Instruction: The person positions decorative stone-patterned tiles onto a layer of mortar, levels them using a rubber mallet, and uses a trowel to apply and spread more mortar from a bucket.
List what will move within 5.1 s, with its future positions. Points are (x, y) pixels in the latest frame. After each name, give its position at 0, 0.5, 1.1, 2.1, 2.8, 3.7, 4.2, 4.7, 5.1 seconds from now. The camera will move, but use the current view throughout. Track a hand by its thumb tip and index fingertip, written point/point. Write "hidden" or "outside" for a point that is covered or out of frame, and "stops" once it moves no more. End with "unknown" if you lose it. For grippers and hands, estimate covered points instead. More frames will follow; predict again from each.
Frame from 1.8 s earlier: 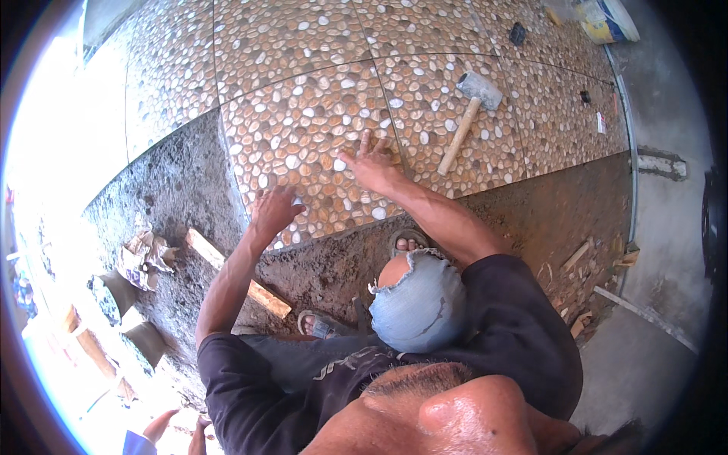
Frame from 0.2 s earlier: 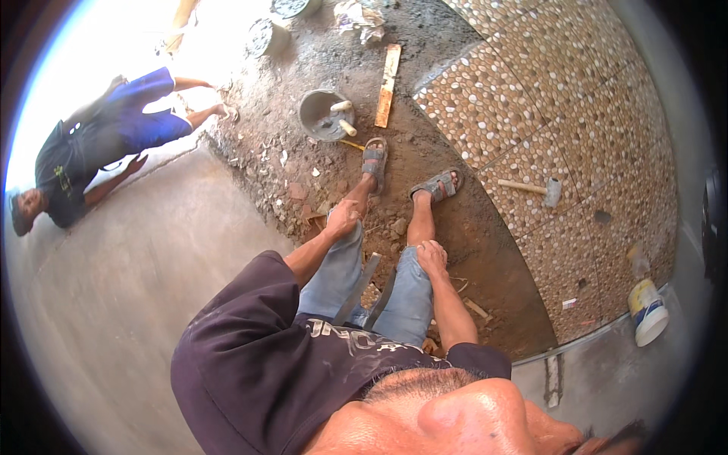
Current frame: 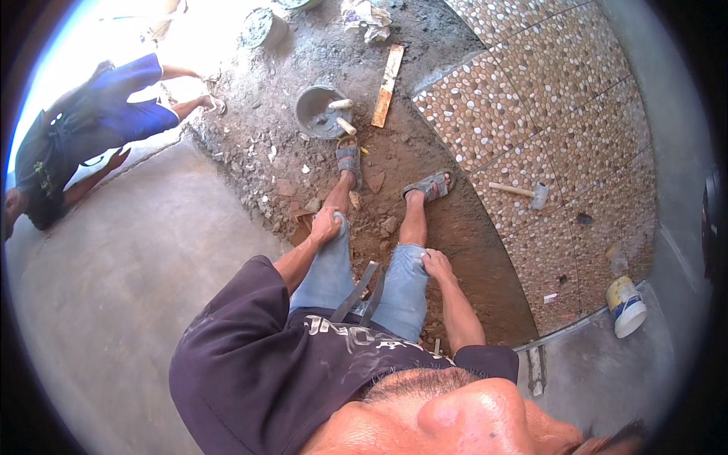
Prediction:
crumpled paper sack: (366, 17) (366, 17) (366, 17) (366, 17) (349, 21) (399, 196) (392, 182) stops
short wooden plank: (388, 85) (388, 85) (388, 85) (388, 85) (388, 85) (388, 85) (391, 81) (410, 40) (414, 41)
left hand: (339, 219)/(337, 208) (307, 209)/(309, 199) (311, 184)/(313, 176) (316, 133)/(321, 131) (330, 118)/(336, 121) (329, 138)/(334, 141) (331, 134)/(335, 138) (333, 128)/(339, 134) (333, 122)/(340, 128)
right hand: (423, 254)/(427, 251) (400, 243)/(416, 245) (361, 212)/(375, 205) (373, 29)/(398, 19) (350, 32)/(367, 16) (405, 193)/(425, 190) (387, 93)/(400, 99) (409, 49)/(421, 43) (415, 36)/(421, 26)

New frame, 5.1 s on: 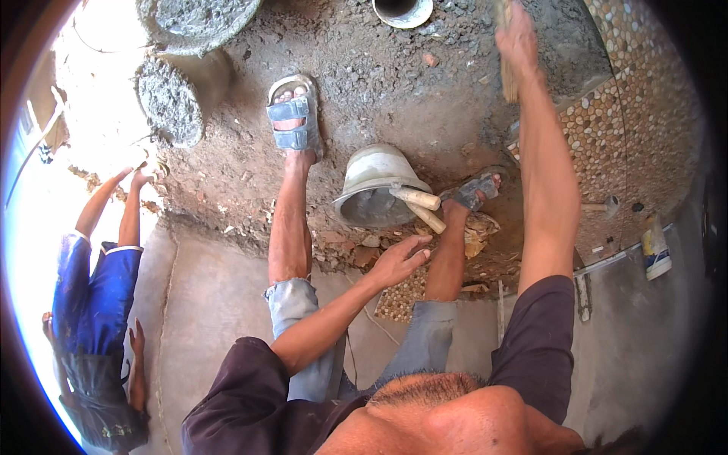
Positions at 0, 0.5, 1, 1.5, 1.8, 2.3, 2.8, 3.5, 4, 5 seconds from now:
short wooden plank: (506, 40) (461, 102) (462, 76) (501, 230) (497, 227) (507, 230) (507, 230) (507, 230) (507, 230) hidden
gray bucket of thin cement paste: (381, 188) (381, 188) (381, 188) (381, 188) (369, 189) (383, 200) (381, 215) (261, 281) (225, 236) (233, 258)
pointed trowel with wooden handle: (411, 206) (411, 206) (411, 206) (411, 206) (411, 206) (406, 202) (417, 207) (302, 213) (235, 227) (241, 228)
left hand: (427, 255)/(428, 238) (425, 249)/(427, 232) (422, 250)/(422, 234) (368, 216)/(365, 200) (329, 203)/(315, 187) (385, 249)/(381, 253) (385, 277)/(393, 274) (244, 259)/(253, 252) (219, 223)/(221, 215) (205, 224)/(209, 215)
right hand: (502, 23)/(509, 4) (455, 130)/(469, 108) (466, 95)/(468, 80) (494, 251)/(505, 241) (489, 240)/(500, 230) (416, 210)/(427, 206) (442, 213)/(452, 206) (328, 199)/(343, 179) (253, 229)/(254, 216) (248, 223)/(246, 210)

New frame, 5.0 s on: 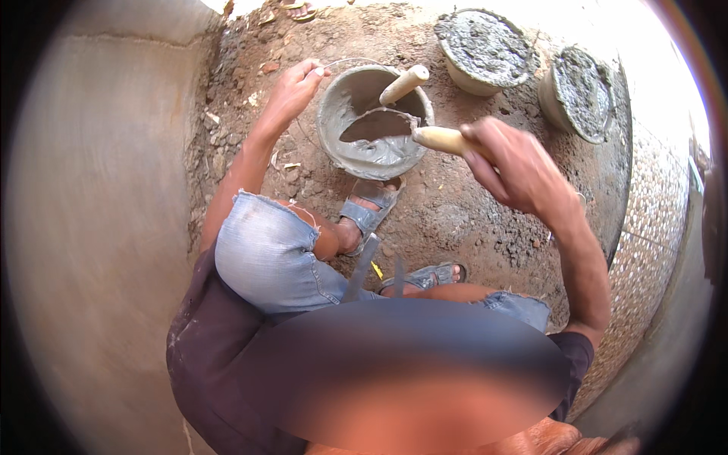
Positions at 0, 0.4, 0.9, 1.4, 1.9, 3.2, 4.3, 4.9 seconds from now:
gray bucket of thin cement paste: (374, 122) (387, 124) (387, 119) (404, 121) stops
pointed trowel with wooden handle: (414, 133) (432, 172) (475, 192) (554, 271) (565, 267) (561, 295) (526, 274) (515, 267)
left hand: (321, 69)/(328, 75) (332, 64)/(338, 71) (328, 62)/(329, 65) (307, 58)/(312, 56) (460, 267)/(495, 194) (447, 253)/(459, 218) (457, 267)/(471, 232) (449, 268)/(462, 229)
right hand: (472, 151)/(480, 146) (467, 202)/(464, 183) (482, 238)/(490, 219) (530, 284)/(538, 280) (552, 277)/(556, 273) (539, 302)/(552, 301) (502, 282)/(518, 277) (493, 278)/(507, 272)

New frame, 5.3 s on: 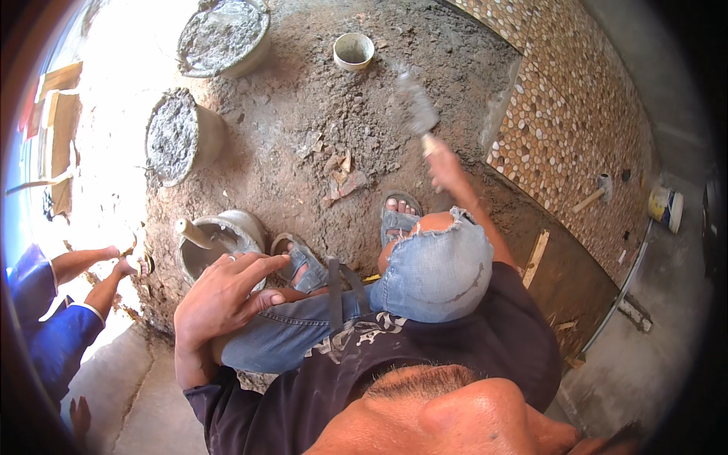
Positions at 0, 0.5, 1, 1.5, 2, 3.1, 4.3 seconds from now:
pointed trowel with wooden handle: (425, 132) (440, 110) (405, 164) (389, 151) (365, 146) (331, 161) (327, 74)
right hand: (427, 152)/(429, 137) (441, 132)/(447, 119) (417, 183)/(420, 161) (392, 174)/(396, 153) (374, 171)/(376, 149) (358, 171)/(344, 147) (336, 90)/(339, 71)

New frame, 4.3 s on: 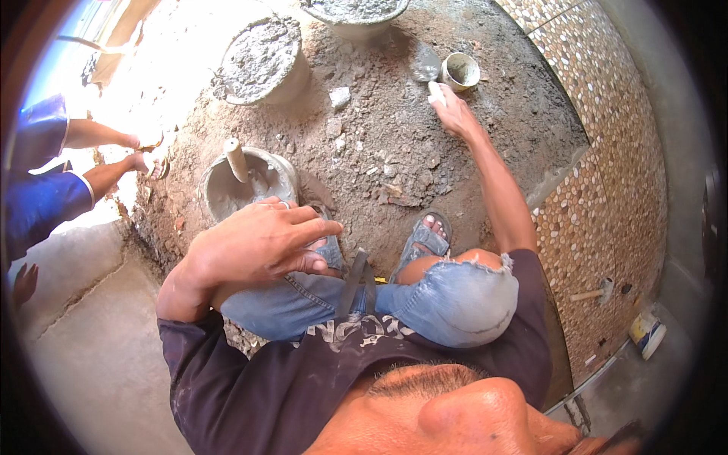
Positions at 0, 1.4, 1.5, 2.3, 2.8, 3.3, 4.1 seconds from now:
pointed trowel with wooden handle: (430, 81) (415, 106) (413, 111) (414, 110) (418, 132) (429, 124) (491, 37)
left hand: (326, 276)/(335, 233) (313, 292)/(319, 243) (311, 292)/(316, 243) (304, 301)/(308, 252) (296, 299)/(299, 251) (288, 312)/(288, 265) (275, 308)/(270, 270)
right hand: (431, 99)/(440, 84) (416, 126)/(425, 120) (415, 131)/(423, 125) (414, 133)/(421, 125) (416, 151)/(414, 154) (424, 143)/(429, 138) (496, 40)/(497, 48)

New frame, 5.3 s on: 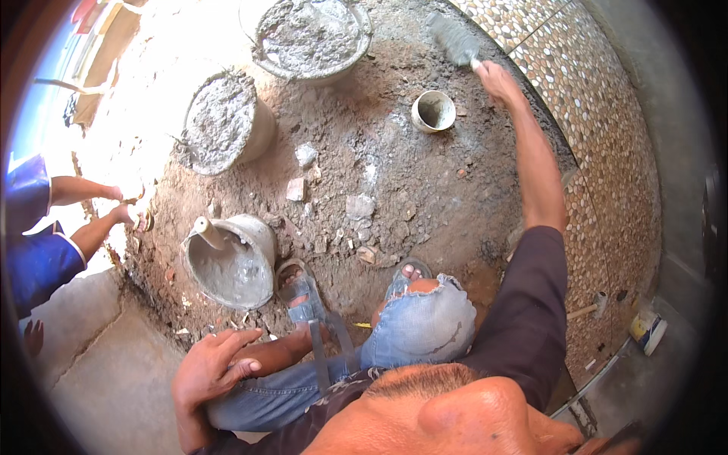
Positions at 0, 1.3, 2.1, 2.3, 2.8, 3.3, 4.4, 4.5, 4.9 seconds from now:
pointed trowel with wooden handle: (471, 61) (463, 182) (403, 222) (381, 203) (331, 201) stops
gray bucket of thick mortar: (312, 40) (312, 40) (312, 40) (312, 40) (312, 40) (308, 46) (458, 390) (474, 339) (507, 188)
left hand: (260, 369)/(256, 336) (265, 372)/(260, 332) (275, 373)/(271, 333) (279, 377)/(277, 335) (282, 378)/(279, 337) (317, 367)/(309, 344) (389, 300)/(418, 301) (405, 282)/(426, 283) (442, 201)/(448, 202)
right hand: (475, 63)/(481, 72) (469, 195)/(468, 197) (417, 241)/(422, 226) (388, 231)/(391, 208) (369, 119)/(370, 103) outside (609, 430)/(614, 431) (608, 346)/(611, 361) (552, 171)/(555, 189)

